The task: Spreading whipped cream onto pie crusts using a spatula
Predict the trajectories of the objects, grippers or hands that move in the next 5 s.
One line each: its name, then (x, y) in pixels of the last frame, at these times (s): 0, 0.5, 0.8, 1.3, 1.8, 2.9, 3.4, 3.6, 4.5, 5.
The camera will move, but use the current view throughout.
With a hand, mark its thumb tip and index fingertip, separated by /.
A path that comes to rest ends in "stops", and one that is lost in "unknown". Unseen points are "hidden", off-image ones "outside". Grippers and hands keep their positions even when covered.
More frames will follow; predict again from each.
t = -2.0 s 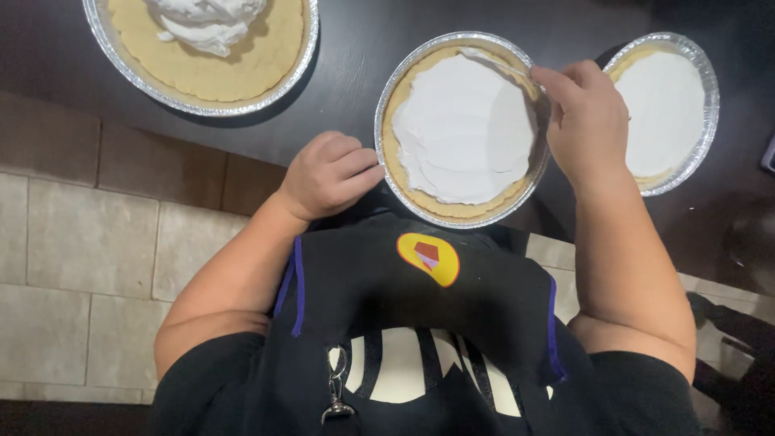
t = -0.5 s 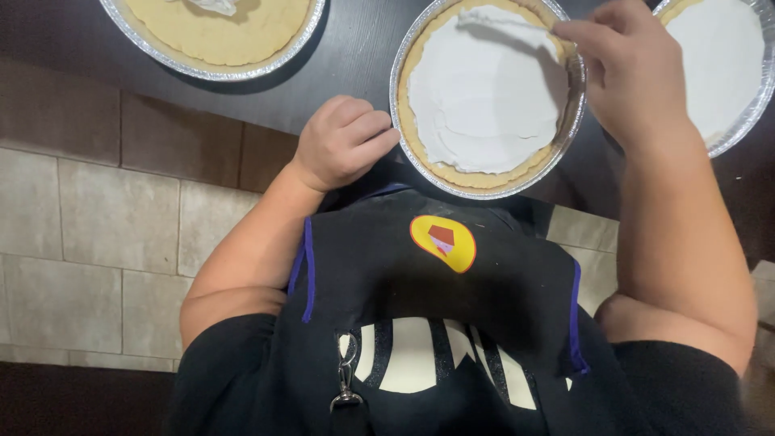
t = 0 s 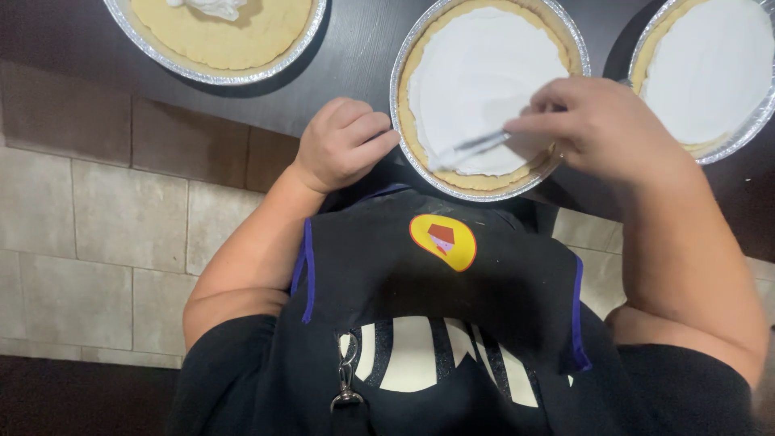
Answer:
metal spatula knife: (490, 140) (520, 48) (499, 153) (525, 97) (571, 56) (539, 164) (552, 96) (526, 171) (483, 138) (499, 72)
right hand: (561, 130)/(511, 125) (577, 61)/(551, 47) (571, 148)/(523, 137) (577, 113)/(550, 99) (621, 88)/(595, 67) (584, 190)/(561, 171) (602, 127)/(577, 103) (591, 185)/(554, 166) (551, 140)/(505, 121) (553, 88)/(527, 73)

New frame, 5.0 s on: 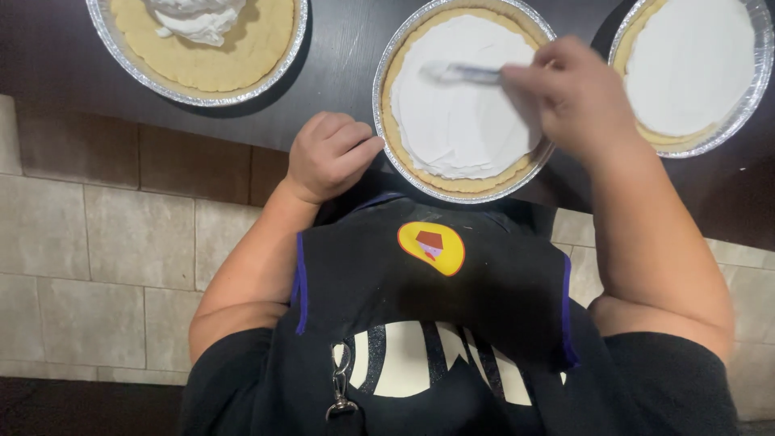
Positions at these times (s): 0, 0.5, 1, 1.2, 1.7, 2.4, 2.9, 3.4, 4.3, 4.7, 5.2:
metal spatula knife: (481, 75) (549, 40) (513, 117) (529, 40) (513, 147) (502, 125) (504, 44) (513, 146) (484, 134) (464, 121) (519, 109)
right hand: (535, 87)/(508, 75) (597, 67)/(575, 52) (576, 128)/(538, 110) (575, 73)/(551, 49) (593, 138)/(538, 128) (559, 139)/(525, 124) (560, 80)/(530, 50) (568, 140)/(535, 140) (551, 135)/(510, 118) (533, 131)/(494, 113) (578, 130)/(545, 113)

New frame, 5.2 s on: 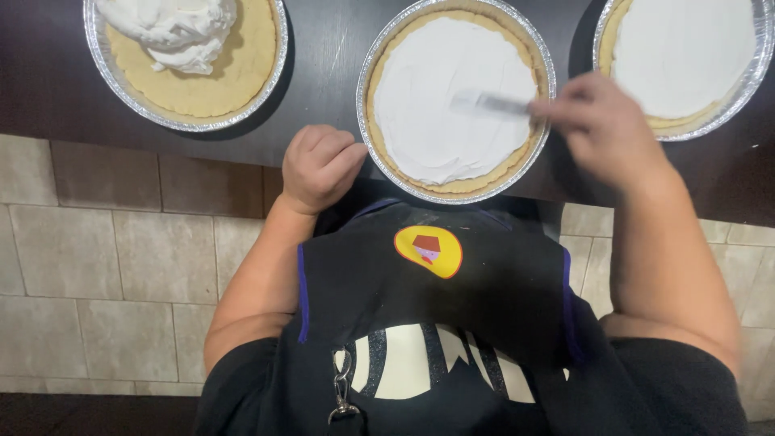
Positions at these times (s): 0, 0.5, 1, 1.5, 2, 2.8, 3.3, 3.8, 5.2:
metal spatula knife: (509, 107) (528, 101) (551, 134) (540, 128) (507, 41) (469, 2) (420, 66) (431, 143) (529, 58)
foil pie with smooth cream: (457, 98) (456, 102) (457, 110) (458, 116) (451, 107) (438, 101) (437, 99) (439, 103) (458, 100)
left hand: (354, 142)/(360, 149) (356, 141)/(358, 148) (404, 190)/(412, 181) (461, 220)/(455, 218) (365, 162)/(372, 165) (359, 154)/(367, 161) (358, 154)/(366, 159) (359, 157)/(370, 156) (356, 151)/(367, 154)
right hand: (570, 123)/(534, 109) (580, 126)/(555, 108) (597, 150)/(578, 136) (573, 155)/(566, 132) (561, 47)/(534, 35) outside (502, 13)/(444, 35) (478, 112)/(450, 119) (587, 59)/(557, 49)

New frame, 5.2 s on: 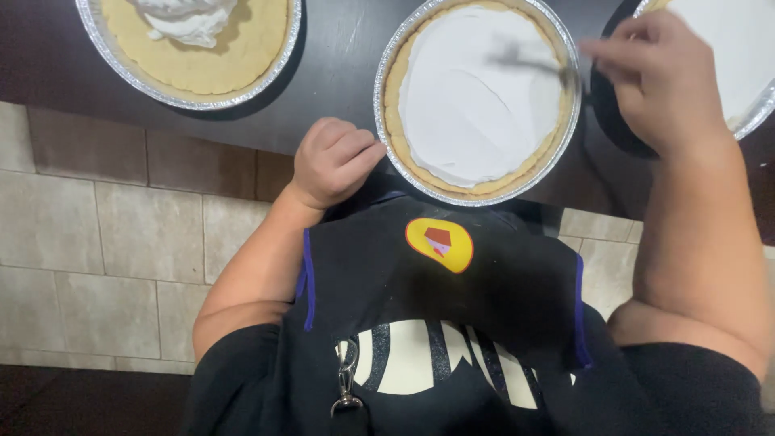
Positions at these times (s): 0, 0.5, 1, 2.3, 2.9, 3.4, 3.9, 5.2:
metal spatula knife: (551, 56) (479, 143) (493, 77) (555, 83) (576, 136) (589, 113) (595, 114) (554, 156)
foil pie with smooth cream: (477, 97) (481, 95) (478, 93) (480, 97) (484, 103) outside hidden hidden
foil pie with cream mound: (189, 23) (189, 23) (189, 23) (189, 23) (189, 23) (189, 23) (179, 42) (484, 145)
left hand: (367, 143)/(377, 147) (370, 140)/(378, 147) (374, 139)/(379, 145) (371, 139)/(377, 144) (444, 203)/(442, 201) (466, 47)/(460, 48) (281, 22)/(289, 4) (402, 177)/(401, 184)
right hand: (610, 62)/(581, 49) (545, 131)/(502, 125) (538, 86)/(522, 77) (609, 112)/(586, 89) (576, 179)/(578, 154) (578, 169)/(585, 139) (580, 171)/(586, 140) (613, 183)/(578, 163)

